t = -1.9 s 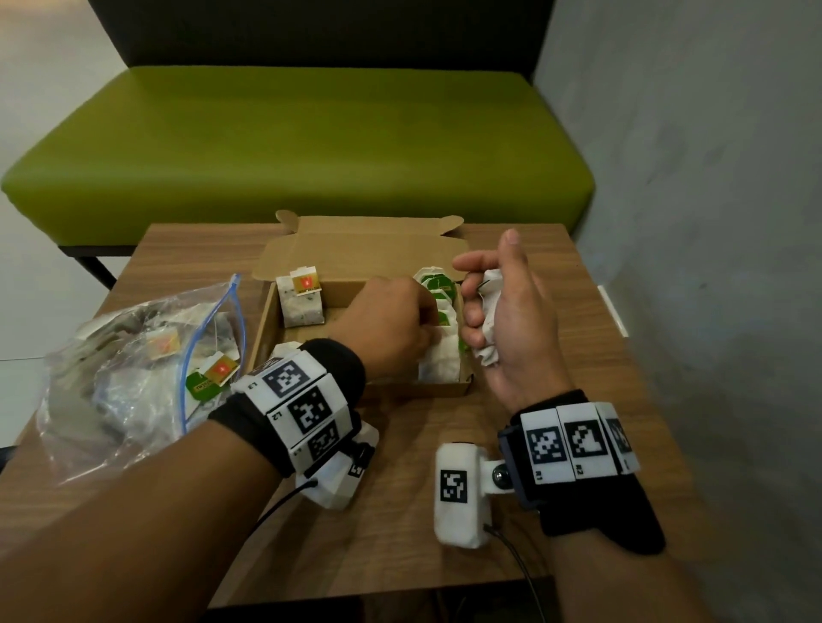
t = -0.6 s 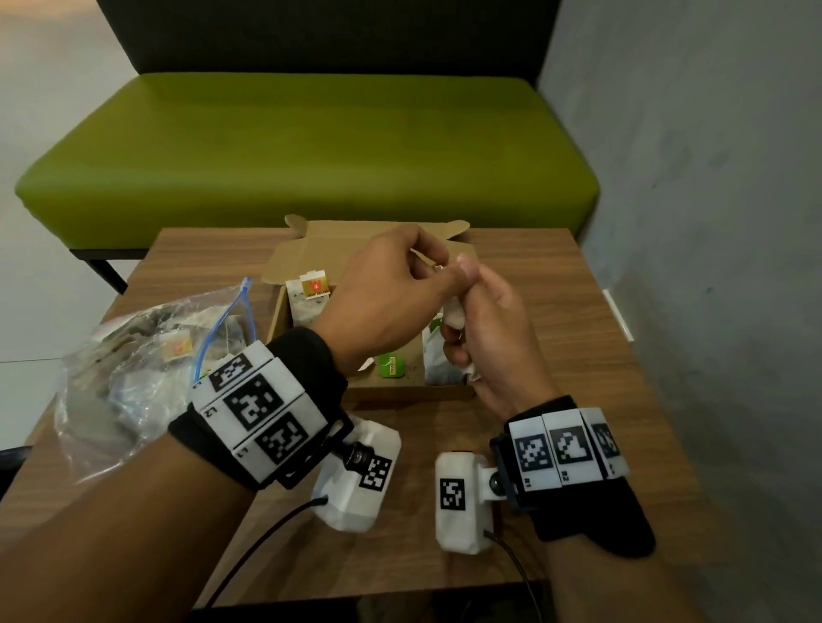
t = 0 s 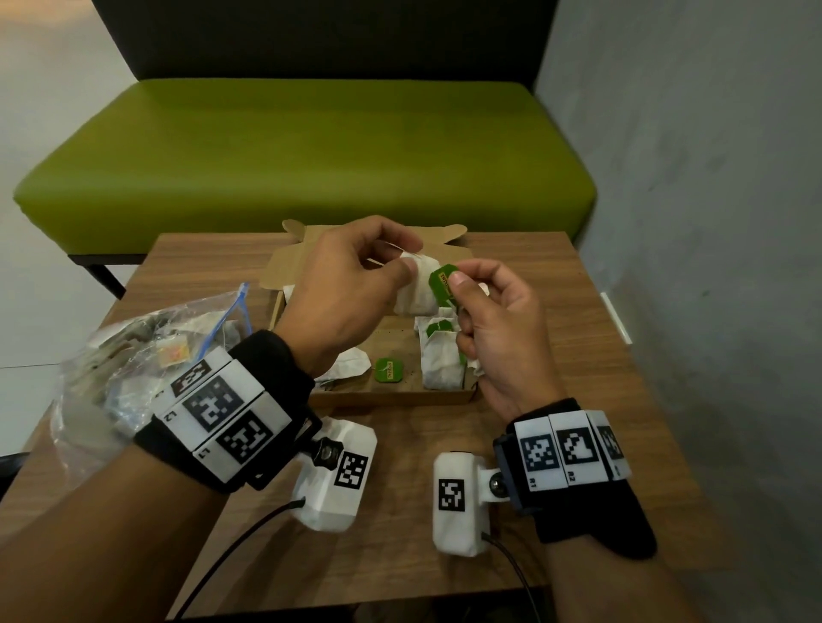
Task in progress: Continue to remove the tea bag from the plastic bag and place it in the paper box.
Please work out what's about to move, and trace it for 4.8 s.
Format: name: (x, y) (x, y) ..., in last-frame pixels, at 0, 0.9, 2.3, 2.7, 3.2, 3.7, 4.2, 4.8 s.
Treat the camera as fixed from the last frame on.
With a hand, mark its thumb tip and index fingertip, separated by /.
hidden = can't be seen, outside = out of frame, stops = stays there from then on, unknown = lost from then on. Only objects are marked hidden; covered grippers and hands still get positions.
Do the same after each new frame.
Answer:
white tea bag with green tag: (417, 284) (373, 238) (402, 308) (429, 320) (447, 365) (435, 363) stops
white tea bag with green tag: hidden hidden hidden hidden hidden (473, 307) (416, 257) (405, 252)
left hand: (415, 257)/(423, 249) (359, 214)/(369, 218) (395, 267)/(407, 286) (422, 312)/(423, 305) (440, 353)/(439, 344) (469, 285)/(476, 256) (408, 228)/(413, 233) (397, 227)/(386, 203)
right hand: (453, 277)/(451, 272) (437, 292)/(438, 290) (416, 285)/(427, 285) (465, 262)/(459, 277) (509, 240)/(489, 262) (523, 234)/(419, 267) (441, 255)/(415, 269) (420, 273)/(419, 267)

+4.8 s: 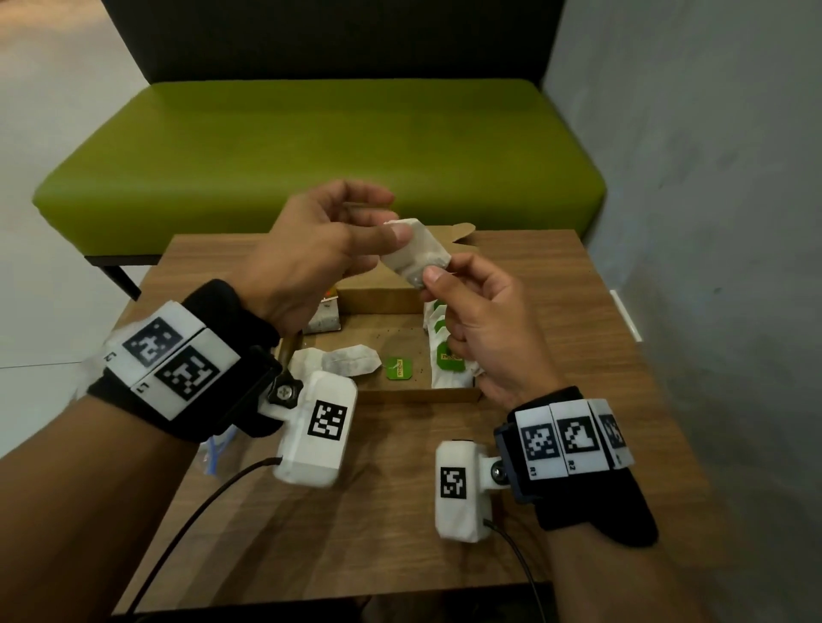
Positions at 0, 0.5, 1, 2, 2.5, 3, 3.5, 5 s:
white tea bag with green tag: (415, 252) (410, 250) (385, 245) (363, 212) (374, 265) (391, 321) (390, 297) (409, 289)
left hand: (407, 227)/(396, 204) (403, 192)/(411, 229) (383, 202)/(375, 210) (353, 176)/(356, 179) (372, 232)/(383, 226) (390, 297)/(397, 301) (385, 268)/(383, 279) (377, 249)/(396, 251)
right hand: (429, 273)/(428, 266) (427, 272)/(426, 274) (416, 290)/(413, 275) (384, 298)/(378, 319) (380, 300)/(372, 296) (408, 276)/(401, 263) (412, 270)/(402, 256) (423, 266)/(407, 281)

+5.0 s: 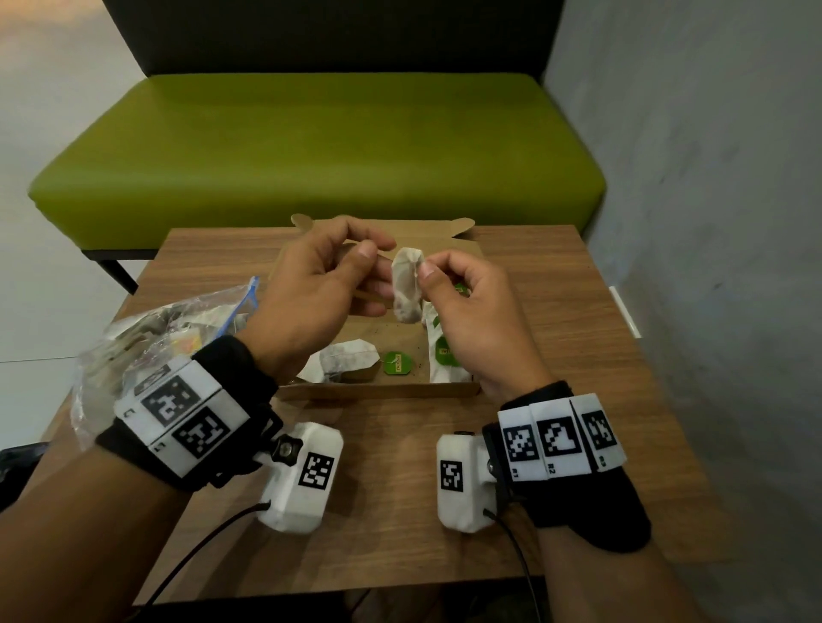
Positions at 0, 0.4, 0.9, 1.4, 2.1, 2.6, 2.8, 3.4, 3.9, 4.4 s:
white tea bag with green tag: (407, 284) (433, 286) (446, 352) (447, 359) (452, 358) (448, 355) (446, 354) (445, 359) (455, 351) (453, 358)
left hand: (375, 244)/(394, 245) (427, 272)/(430, 264) (450, 345)/(438, 342) (455, 369)/(444, 359) (457, 370)/(446, 344) (451, 355)/(428, 357) (449, 350)/(425, 357) (439, 370)/(432, 364) (453, 363)/(429, 342) (501, 347)/(473, 314)
right hand: (422, 261)/(405, 276) (422, 271)/(408, 277) (470, 324)/(460, 305) (455, 331)/(453, 328) (459, 321)/(458, 318) (456, 320)/(455, 320) (456, 321)/(455, 319) (455, 318)/(454, 318) (461, 282)/(454, 305) (563, 211)/(465, 225)

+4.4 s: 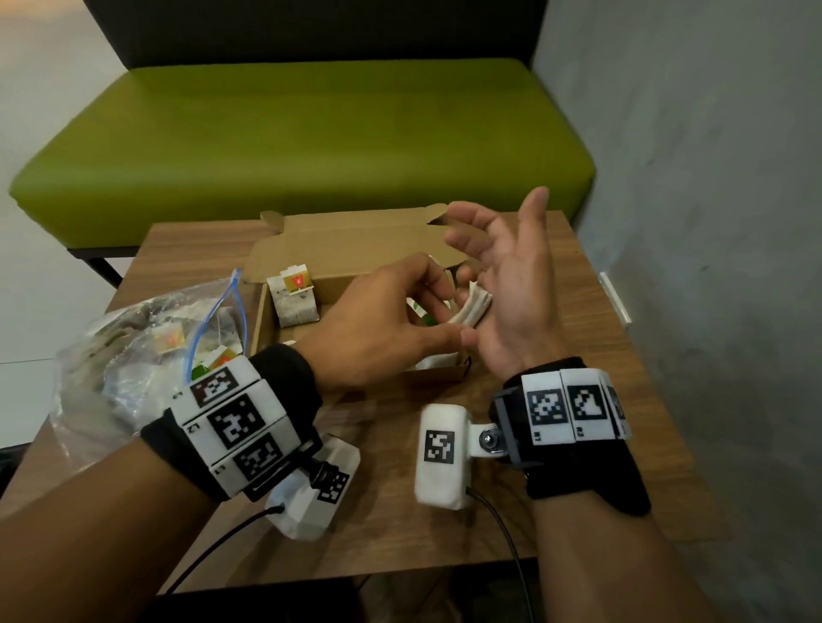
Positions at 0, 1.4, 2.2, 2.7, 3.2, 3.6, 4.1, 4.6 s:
plain white tea bag: (470, 307) (392, 275) (392, 271) (379, 288) (387, 307) (381, 293) (374, 295) (374, 295)
left hand: (482, 332)/(454, 300) (378, 254)/(380, 249) (393, 247)/(398, 254) (383, 274)/(375, 274) (384, 272)/(389, 280) (382, 264)/(382, 266) (368, 275)/(350, 280) (332, 341)/(325, 338)
right hand: (541, 192)/(445, 209) (382, 288)/(393, 252) (424, 258)/(427, 243) (439, 276)/(440, 275) (441, 277)/(441, 276) (438, 276)/(438, 274) (431, 272)/(433, 273) (379, 278)/(380, 277)

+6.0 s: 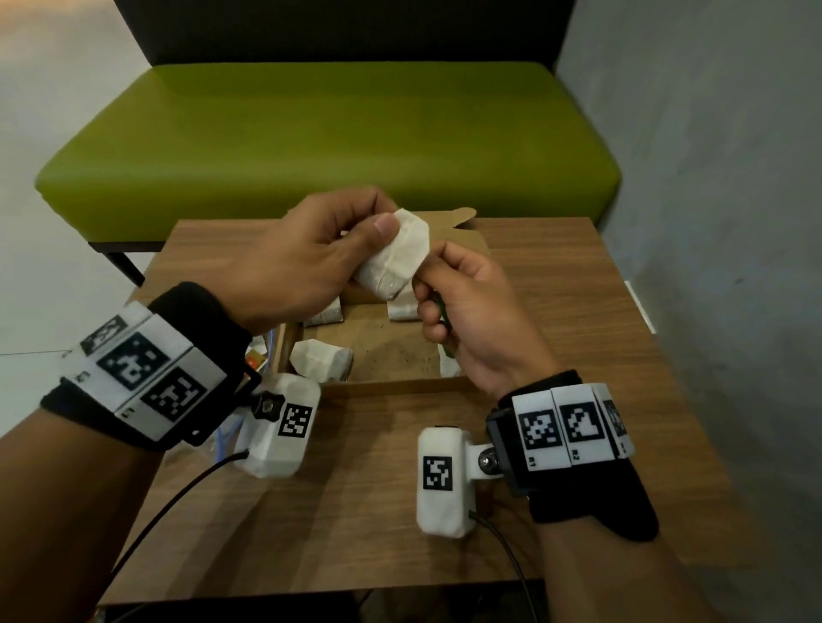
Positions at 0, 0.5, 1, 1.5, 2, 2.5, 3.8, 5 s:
white tea bag with green tag: (392, 254) (379, 311) (380, 301) (392, 297) (412, 301) (388, 314) stops
white tea bag with green tag: (321, 361) (321, 361) (321, 361) (321, 361) (321, 361) (321, 361) (319, 344) (367, 265)
left hand: (391, 218)/(394, 243) (380, 278)/(375, 301) (382, 260)/(386, 291) (400, 277)/(397, 289) (401, 292)/(399, 295) (406, 312)/(377, 301) (339, 328)/(341, 322) (378, 245)/(383, 231)
right hand: (411, 254)/(406, 268) (410, 272)/(399, 263) (402, 274)/(410, 263) (420, 263)/(422, 264) (442, 261)/(439, 266) (446, 261)/(444, 264) (384, 271)/(380, 276) (375, 276)/(367, 270)

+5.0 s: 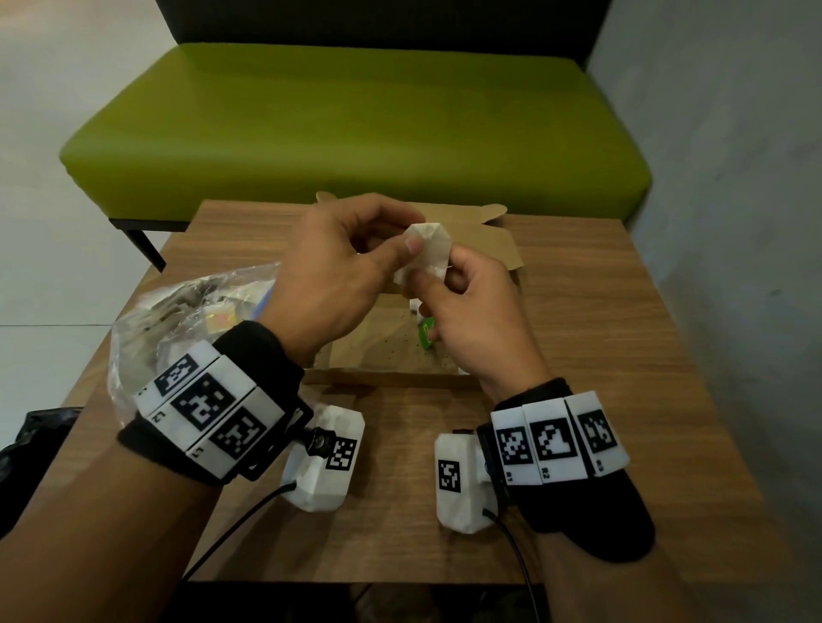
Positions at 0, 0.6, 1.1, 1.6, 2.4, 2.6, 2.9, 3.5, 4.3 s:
white tea bag with green tag: (425, 253) (384, 220) (383, 199) (381, 228) (396, 287) (408, 284) (410, 282) (418, 282) (442, 314)
left hand: (417, 235)/(424, 221) (360, 182)/(369, 203) (349, 155)/(368, 181) (367, 178)/(379, 204) (407, 236)/(407, 266) (410, 241)/(422, 260) (411, 249)/(429, 260) (421, 269)/(433, 264) (442, 307)/(441, 305)
right hand: (410, 267)/(402, 260) (401, 267)/(378, 285) (412, 265)/(395, 294) (419, 262)/(410, 287) (416, 270)/(421, 263) (422, 258)/(435, 257) (428, 256)/(435, 254) (439, 258)/(448, 255) (480, 262)/(476, 265)

